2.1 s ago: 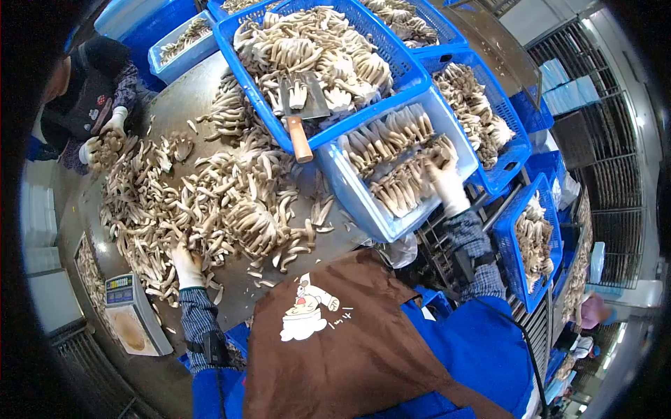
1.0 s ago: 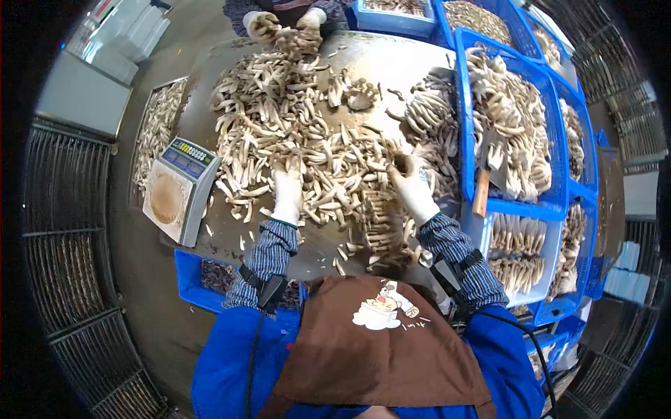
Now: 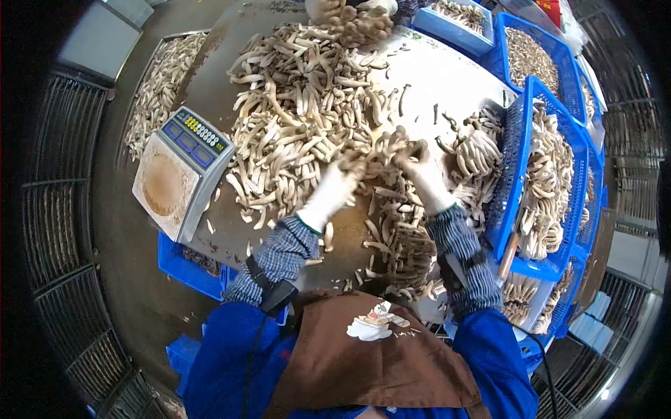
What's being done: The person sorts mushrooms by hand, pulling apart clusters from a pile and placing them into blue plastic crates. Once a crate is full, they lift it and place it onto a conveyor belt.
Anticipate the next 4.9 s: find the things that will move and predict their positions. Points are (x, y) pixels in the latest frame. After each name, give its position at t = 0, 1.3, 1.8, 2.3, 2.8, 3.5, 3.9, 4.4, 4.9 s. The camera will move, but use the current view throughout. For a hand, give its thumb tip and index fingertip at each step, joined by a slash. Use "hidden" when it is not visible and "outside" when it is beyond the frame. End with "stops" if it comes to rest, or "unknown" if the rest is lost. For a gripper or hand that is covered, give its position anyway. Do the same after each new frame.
small mushroom cluster: (392, 149) (347, 189) (345, 188) (355, 200) (382, 212) (381, 207) (430, 245) (515, 315) (526, 328)
left hand: (367, 165)/(355, 152) (345, 207)/(344, 191) (349, 213)/(353, 197) (351, 224)/(353, 203) (329, 197)/(346, 192) (334, 201)/(341, 199) (313, 193)/(322, 167) (354, 154)/(352, 143) (428, 184)/(435, 172)
right hand: (399, 156)/(415, 142) (364, 220)/(359, 208) (362, 205)/(363, 190) (362, 221)/(366, 205) (369, 219)/(372, 206) (367, 217)/(368, 204) (421, 246)/(421, 237) (504, 328)/(508, 324) (518, 327)/(528, 322)

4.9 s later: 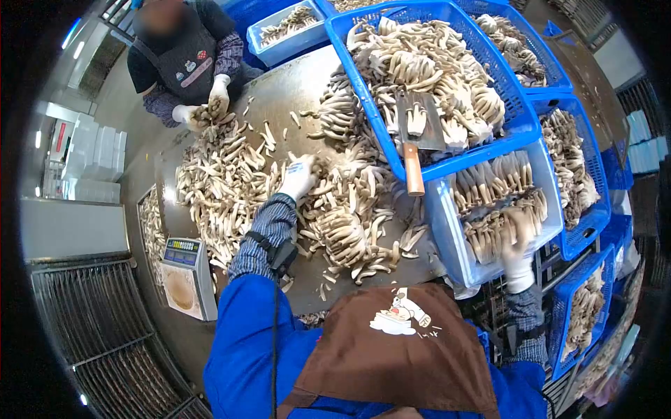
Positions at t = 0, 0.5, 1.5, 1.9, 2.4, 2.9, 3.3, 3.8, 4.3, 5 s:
small bunch of mushrooms: hidden hidden (251, 154) (246, 179) (235, 243) (254, 235) (360, 222) (533, 214) hidden hidden
white-stemmed mushroom cluster: hidden hidden hidden hidden hidden hidden hidden hidden (357, 188) (335, 189)
left hand: (315, 173)/(317, 160) (295, 220)/(291, 196) (252, 305)/(259, 304) (246, 330)/(248, 332) (243, 251)/(241, 243) (246, 256)/(238, 240) (254, 233)/(260, 225) (272, 224)/(270, 214) (275, 194)/(272, 183) (326, 181)/(328, 168)
right hand: (506, 224)/(509, 210) (292, 208)/(295, 194) (249, 165)/(258, 140) (248, 191)/(256, 179) (248, 255)/(235, 235) (249, 238)/(248, 231) (360, 231)/(352, 216) (533, 218)/(544, 208) (386, 198)/(384, 168) (343, 176)/(343, 172)

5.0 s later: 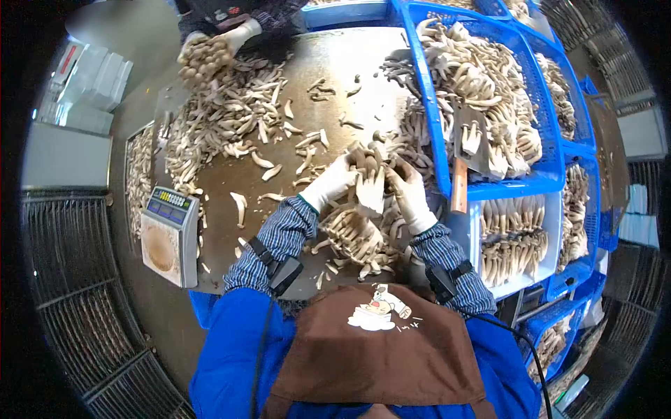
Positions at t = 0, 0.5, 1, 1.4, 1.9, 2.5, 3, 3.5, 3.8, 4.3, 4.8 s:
white-stemmed mushroom cluster: (369, 180) (326, 179) (317, 169) (316, 170) (315, 190) (316, 184) (316, 184) (317, 167) (297, 180) (269, 206) (298, 203)
small bunch of mushrooms: hidden hidden hidden hidden (326, 183) (536, 263) (537, 257) (541, 256) hidden hidden hidden
left hand: (366, 171)/(368, 157) (296, 172)/(288, 159) (311, 185)/(311, 176) (310, 195)/(303, 173) (299, 199)/(298, 177) (300, 268)/(311, 265) (267, 184)/(253, 179) (331, 189)/(304, 172) (315, 193)/(282, 163) (269, 213)/(271, 197) (297, 220)/(274, 196)
right hand: (386, 171)/(386, 166) (358, 175)/(362, 168) (322, 176)/(326, 166) (309, 197)/(321, 161) (321, 185)/(320, 175) (530, 266)/(539, 263) (530, 269)/(537, 263) (549, 254)/(553, 246) (384, 246)/(383, 222) (295, 217)/(290, 196) (315, 224)/(316, 186)

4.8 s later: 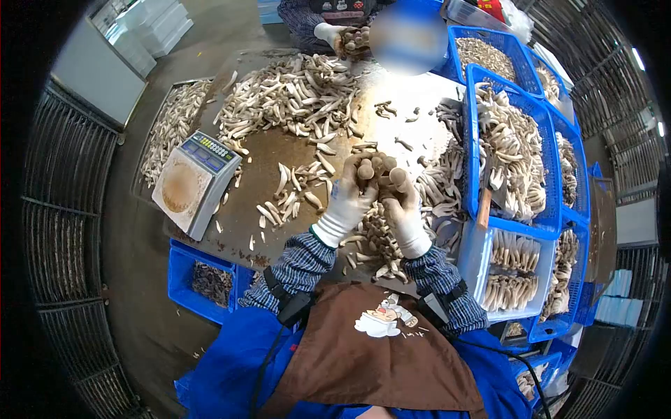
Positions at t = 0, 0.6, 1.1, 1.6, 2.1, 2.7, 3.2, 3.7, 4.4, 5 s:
white-stemmed mushroom cluster: (377, 173) (401, 194) (459, 215) (527, 291) hidden hidden hidden hidden hidden hidden
long-stemmed mushroom clump: hidden hidden hidden hidden (409, 208) (378, 190) (346, 176) hidden hidden hidden
fan-shaped mushroom cluster: hidden hidden hidden hidden hidden hidden hidden hidden (423, 176) (385, 163)
left hand: (378, 182)/(370, 155) (374, 189)/(374, 179) (380, 184)/(385, 183) (366, 200)/(371, 183) (406, 193)/(414, 204) (374, 183)/(378, 192) (347, 177)/(344, 169) (363, 214)/(362, 214) (414, 189)/(423, 172) (385, 163)/(387, 157)
right hand: (380, 198)/(388, 169) (425, 176)/(410, 182) (468, 211)/(457, 202) (528, 290)/(539, 288) (425, 220)/(425, 205) (404, 182)/(404, 174) (408, 216)/(416, 188) (418, 216)/(418, 208) (434, 175)/(437, 170) (409, 171)/(409, 165)

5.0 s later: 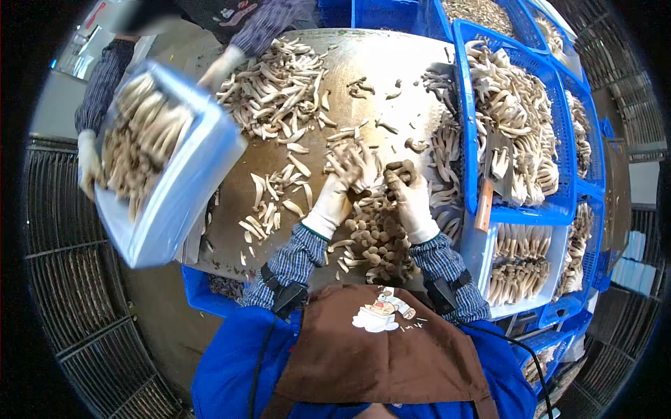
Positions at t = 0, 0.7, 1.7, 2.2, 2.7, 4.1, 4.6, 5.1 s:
fan-shaped mushroom cluster: (356, 168) (297, 183) (305, 224) (341, 205) (325, 186) hidden hidden hidden
left hand: (355, 170)/(359, 158) (295, 181)/(300, 170) (309, 224)/(313, 211) (353, 225)/(341, 190) (332, 197)/(323, 182) (447, 219)/(450, 207) (435, 167)/(422, 147) (427, 206)/(438, 192)
right hand: (386, 174)/(388, 164) (354, 196)/(353, 186) (323, 224)/(322, 215) (350, 198)/(355, 189) (360, 197)/(377, 172) (450, 243)/(470, 222) (547, 285)/(556, 277) (537, 313)/(543, 314)

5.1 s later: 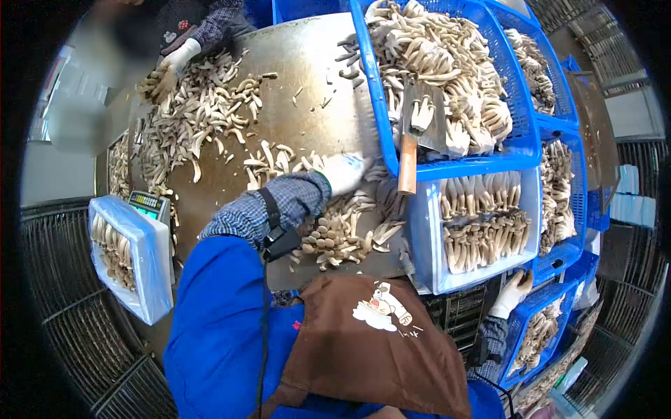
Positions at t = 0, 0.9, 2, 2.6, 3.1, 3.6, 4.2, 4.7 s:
large brown-capped mushroom cluster: (331, 237) (331, 237) (331, 237) (331, 237) (310, 221) (322, 197) (280, 174) (261, 186)
few loose mushrooms: hidden hidden hidden (269, 173) (478, 270) hidden hidden hidden
left hand: (358, 180)/(367, 162) (230, 176)/(215, 160) (201, 164)/(192, 156) (263, 166)/(279, 150) (289, 245)/(281, 199) (316, 208)/(281, 179) (258, 179)/(258, 169) (260, 200)/(247, 184)
right hand: (522, 271)/(531, 271) (328, 164)/(337, 151) (251, 142)/(267, 124) (271, 190)/(275, 173) (473, 269)/(479, 268) (326, 240)/(353, 197) (324, 163)/(355, 150) (263, 211)/(269, 180)

